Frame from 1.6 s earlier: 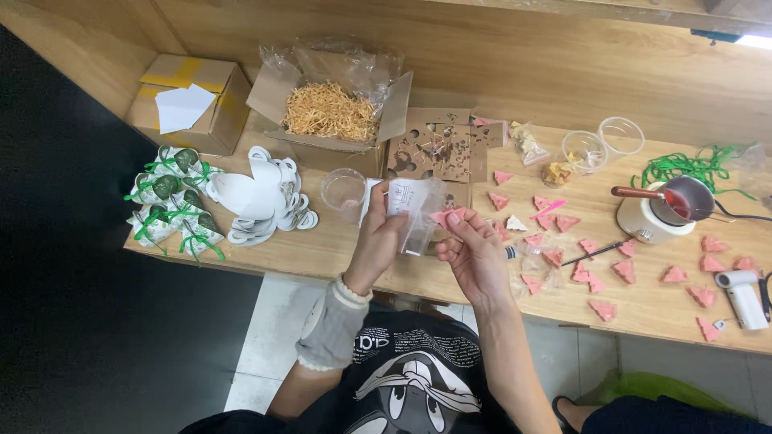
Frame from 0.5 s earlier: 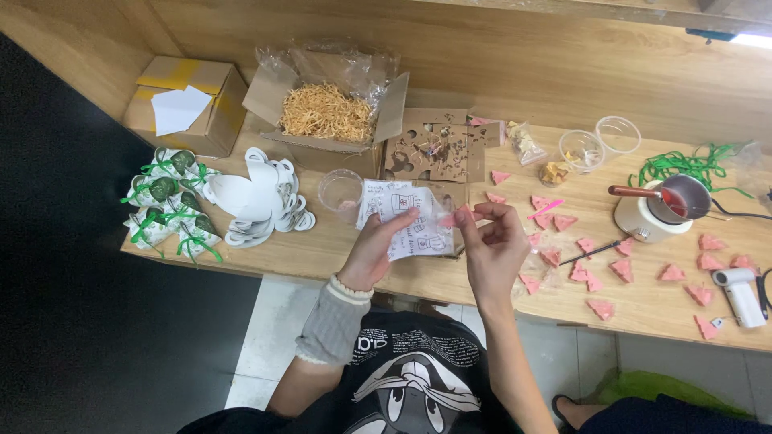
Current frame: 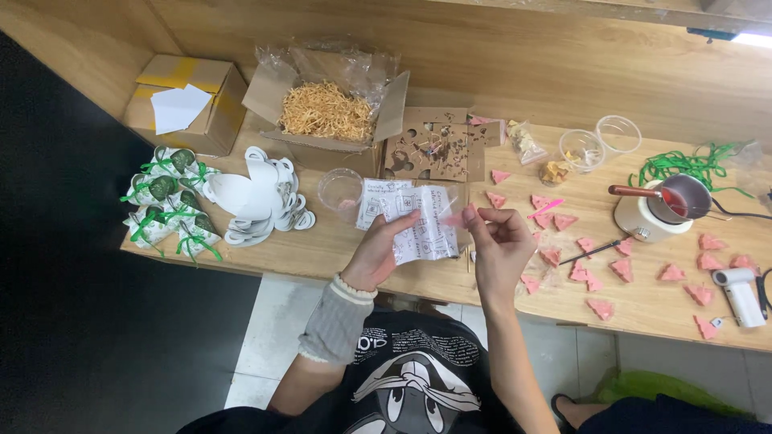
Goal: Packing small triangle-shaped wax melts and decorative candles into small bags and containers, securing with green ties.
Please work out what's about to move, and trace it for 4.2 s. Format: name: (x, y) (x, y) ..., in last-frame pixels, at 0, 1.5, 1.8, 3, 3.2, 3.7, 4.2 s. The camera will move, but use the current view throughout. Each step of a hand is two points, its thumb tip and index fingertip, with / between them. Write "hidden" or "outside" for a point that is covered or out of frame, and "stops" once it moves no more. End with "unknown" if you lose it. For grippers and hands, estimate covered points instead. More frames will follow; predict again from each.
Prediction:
pink triangle wax melt: (457, 219) (435, 259) (432, 257) (449, 268) (453, 268) (440, 255) (425, 246)
small clear bag with printed white insert: (425, 227) (429, 265) (431, 240) (457, 250) (460, 245) (445, 246) (431, 239)
left hand: (416, 215)/(422, 203) (444, 210)/(444, 209) (426, 196)/(426, 193) (447, 245)/(445, 181) (441, 230)/(447, 191) (435, 214)/(447, 213) (423, 205)/(412, 198)
right hand: (471, 212)/(477, 216) (464, 234)/(444, 240) (455, 237)/(451, 227) (480, 224)/(474, 208) (485, 218)/(482, 201) (460, 235)/(451, 221) (423, 253)/(421, 249)

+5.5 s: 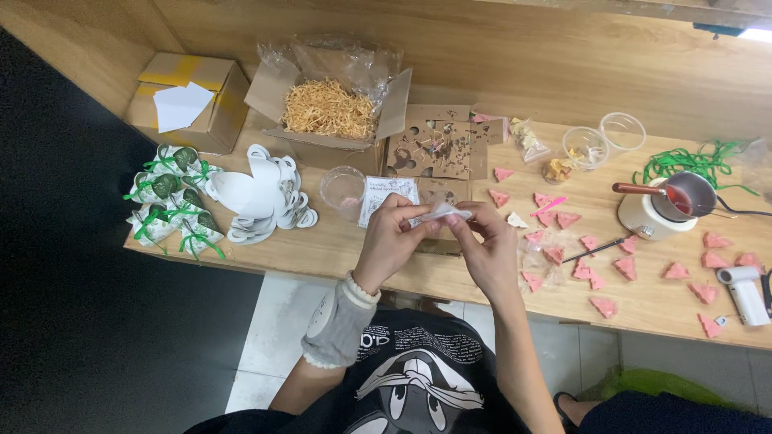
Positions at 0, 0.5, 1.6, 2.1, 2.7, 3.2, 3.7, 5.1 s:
small clear bag with printed white insert: (442, 213) (459, 167) (464, 195) (452, 194) (457, 190) (451, 186) (450, 186) (541, 175)
white and green petal-fold gift box: (245, 193) (245, 193) (245, 193) (245, 193) (245, 193) (245, 193) (246, 183) (417, 190)
left hand: (439, 229)/(433, 209) (451, 177)/(446, 153) (454, 203)/(450, 185) (418, 207)/(423, 198) (339, 205)/(348, 208) (257, 207)/(239, 204) (233, 168)/(220, 153) (346, 145)/(341, 145)
right hand: (449, 219)/(451, 213) (466, 171)/(464, 181) (466, 192)/(464, 184) (461, 191)/(456, 188) (464, 185)/(457, 184) (456, 181)/(452, 179) (454, 182)/(450, 180) (540, 180)/(543, 174)

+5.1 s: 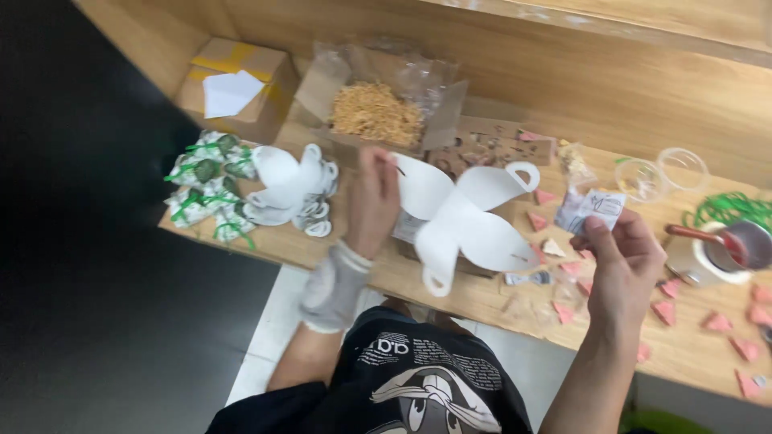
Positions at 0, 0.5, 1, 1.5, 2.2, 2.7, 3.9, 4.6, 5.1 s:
small clear bag with printed white insert: (590, 212) (464, 228) (452, 235) hidden hidden hidden hidden hidden hidden
white and green petal-fold gift box: (458, 215) (459, 224) (464, 235) (467, 239) (471, 239) (465, 241) (465, 224) stops
clump of tan shredded paper: hidden hidden hidden hidden hidden hidden (376, 83) (449, 67) (403, 143)
left hand: (389, 159)/(383, 158) (424, 206)/(417, 201) (459, 200)/(467, 166) (461, 232)/(468, 223) (465, 230)/(467, 226) (457, 236)/(464, 222) (368, 97)/(366, 68) (353, 108)/(350, 106) (383, 118)/(407, 112)
right hand: (588, 218)/(591, 211) (474, 245)/(469, 225) (469, 284)/(456, 240) (467, 247)/(476, 242) (495, 246)/(497, 231) (471, 237)/(474, 224) (394, 110)/(393, 73) (448, 77)/(444, 66) (416, 158)/(408, 138)

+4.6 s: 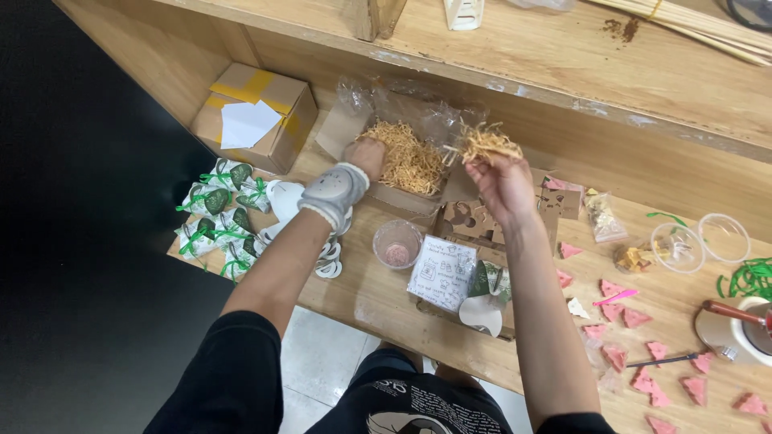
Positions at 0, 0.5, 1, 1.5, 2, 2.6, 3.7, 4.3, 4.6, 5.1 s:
white and green petal-fold gift box: (486, 295) (486, 295) (486, 295) (486, 295) (486, 295) (504, 310) (496, 296) (484, 303) stops
clump of tan shredded paper: (485, 143) (432, 228) (464, 258) (495, 287) (525, 314) (510, 325) hidden hidden hidden hidden
clump of tan shredded paper: hidden hidden hidden hidden hidden hidden hidden hidden (414, 137) (456, 144)
left hand: (377, 163)/(374, 160) (412, 203)/(437, 192) (483, 274)/(508, 269) (442, 270)/(493, 260) (487, 278)/(497, 253) (497, 334)/(505, 278) (480, 308)/(485, 251) (368, 162)/(377, 152) (405, 144)/(414, 130) (403, 163)/(415, 141)
right hand: (483, 154)/(480, 142) (445, 247)/(438, 226) (494, 295)/(509, 261) (468, 314)/(465, 278) (521, 325)/(518, 321) (524, 342)/(529, 330) (540, 314)/(545, 296) (454, 183)/(446, 172) (410, 156)/(424, 104) (460, 142)/(457, 119)

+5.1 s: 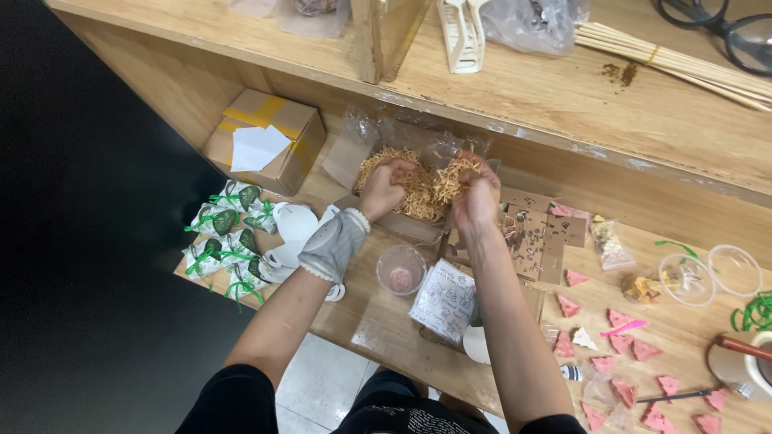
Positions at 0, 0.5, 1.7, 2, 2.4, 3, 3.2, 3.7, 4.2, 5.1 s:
white and green petal-fold gift box: (476, 335) (476, 335) (476, 335) (476, 335) (476, 335) (476, 335) (476, 335) (476, 335) (476, 335) (491, 330)
clump of tan shredded paper: (456, 177) (494, 203) (506, 377) hidden hidden hidden hidden hidden (494, 354) (543, 367)
left hand: (404, 193)/(416, 171) (383, 204)/(384, 174) (503, 316)/(519, 327) (573, 398)/(580, 387) (594, 413)/(582, 347) (483, 335)/(528, 317) (494, 335)/(531, 323) (451, 301)/(452, 335) (477, 310)/(490, 334) (496, 332)/(504, 281)
right hand: (460, 176)/(457, 153) (498, 203)/(499, 178) (581, 406)/(562, 367) (599, 378)/(547, 335) (607, 361)/(576, 381) (479, 405)/(478, 345) (490, 362)/(483, 317) (525, 369)/(521, 350) (501, 383)/(509, 355) (544, 373)/(539, 365)

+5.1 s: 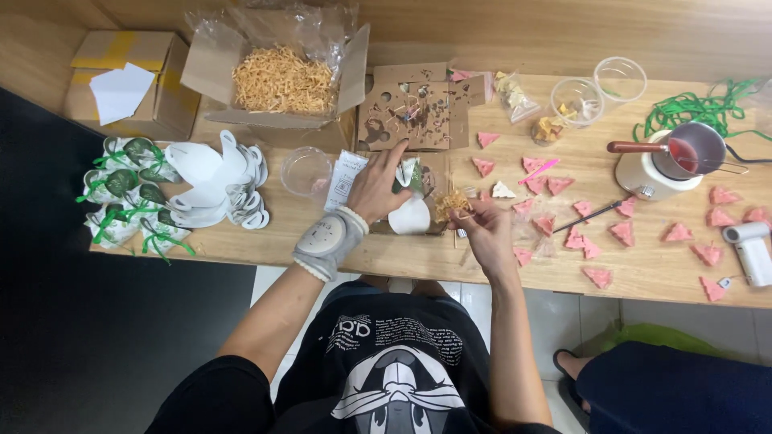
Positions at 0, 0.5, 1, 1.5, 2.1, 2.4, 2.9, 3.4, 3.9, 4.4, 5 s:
white and green petal-fold gift box: (409, 195) (315, 293) outside (292, 375) hidden hidden hidden hidden hidden hidden hidden
clump of tan shredded paper: (452, 207) (402, 214) (397, 225) hidden hidden hidden hidden (387, 200) hidden hidden hidden
left hand: (410, 193)/(403, 141) (411, 185)/(412, 145) (413, 198)/(413, 163) (408, 197)/(399, 155) (363, 193)/(375, 156) (368, 197)/(376, 162) (391, 206)/(381, 165) (361, 198)/(351, 156) (372, 201)/(368, 155) (390, 200)/(379, 158) (387, 201)/(369, 162)
right hand: (454, 212)/(449, 207) (415, 210)/(412, 202) (456, 266)/(411, 223) (439, 268)/(393, 219) (399, 226)/(433, 178) (408, 225)/(423, 182) (406, 231)/(429, 174) (424, 226)/(414, 209) (400, 218)/(403, 206) (428, 227)/(421, 207) (440, 205)/(438, 165)

